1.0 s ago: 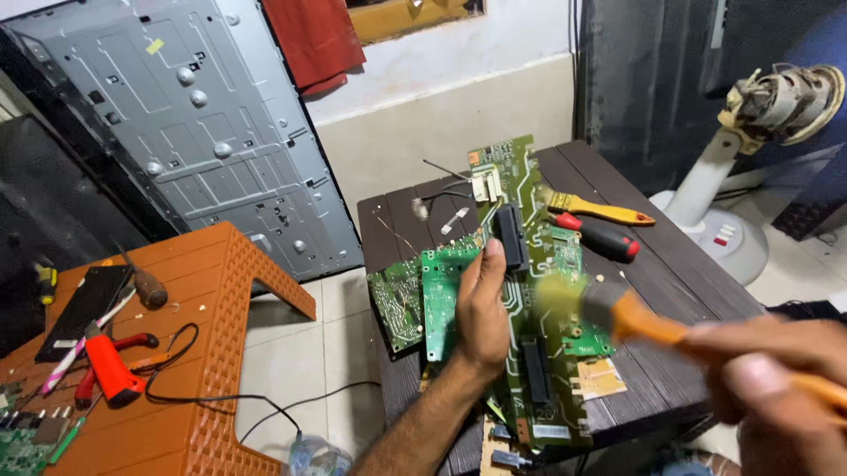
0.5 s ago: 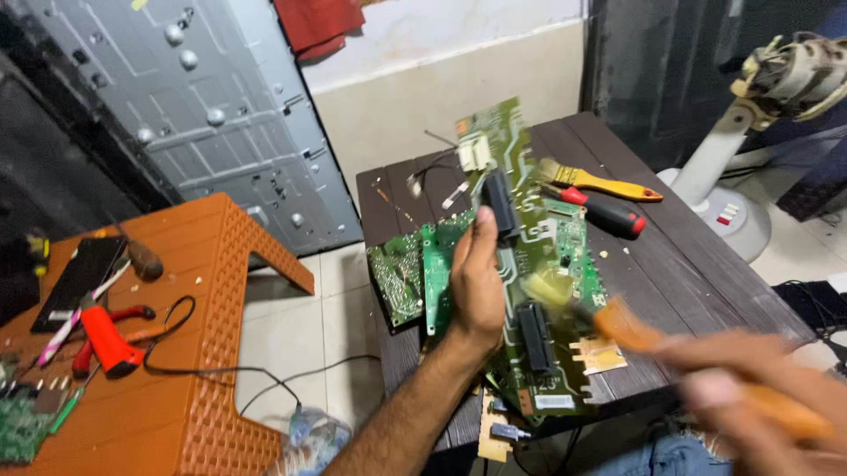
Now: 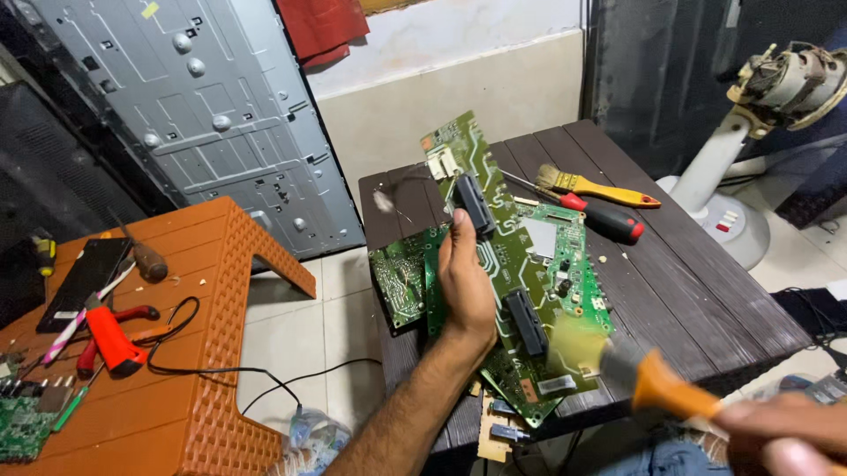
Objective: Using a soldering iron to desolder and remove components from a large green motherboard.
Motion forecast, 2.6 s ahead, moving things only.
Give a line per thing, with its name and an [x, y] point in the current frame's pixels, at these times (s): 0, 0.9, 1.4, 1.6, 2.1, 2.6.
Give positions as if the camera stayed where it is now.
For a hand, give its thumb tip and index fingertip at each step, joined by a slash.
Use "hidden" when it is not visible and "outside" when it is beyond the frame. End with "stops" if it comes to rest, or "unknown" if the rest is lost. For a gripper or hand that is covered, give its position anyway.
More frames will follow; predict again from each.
long olive-green circuit board: [507, 262] [565, 244] [646, 359] [567, 321] [540, 300] [515, 281]
orange-handled paintbrush: [695, 399] [733, 279] [704, 165] [715, 126] [668, 221] [654, 411]
left hand: [457, 218]/[487, 210] [514, 238]/[528, 223] [606, 334]/[648, 325] [567, 264]/[587, 261] [516, 231]/[543, 224] [490, 227]/[510, 226]
right hand: [789, 444]/[719, 406] [690, 311]/[747, 293] [681, 207]/[711, 175] [693, 126]/[695, 131] [691, 222]/[680, 212] [652, 388]/[668, 441]

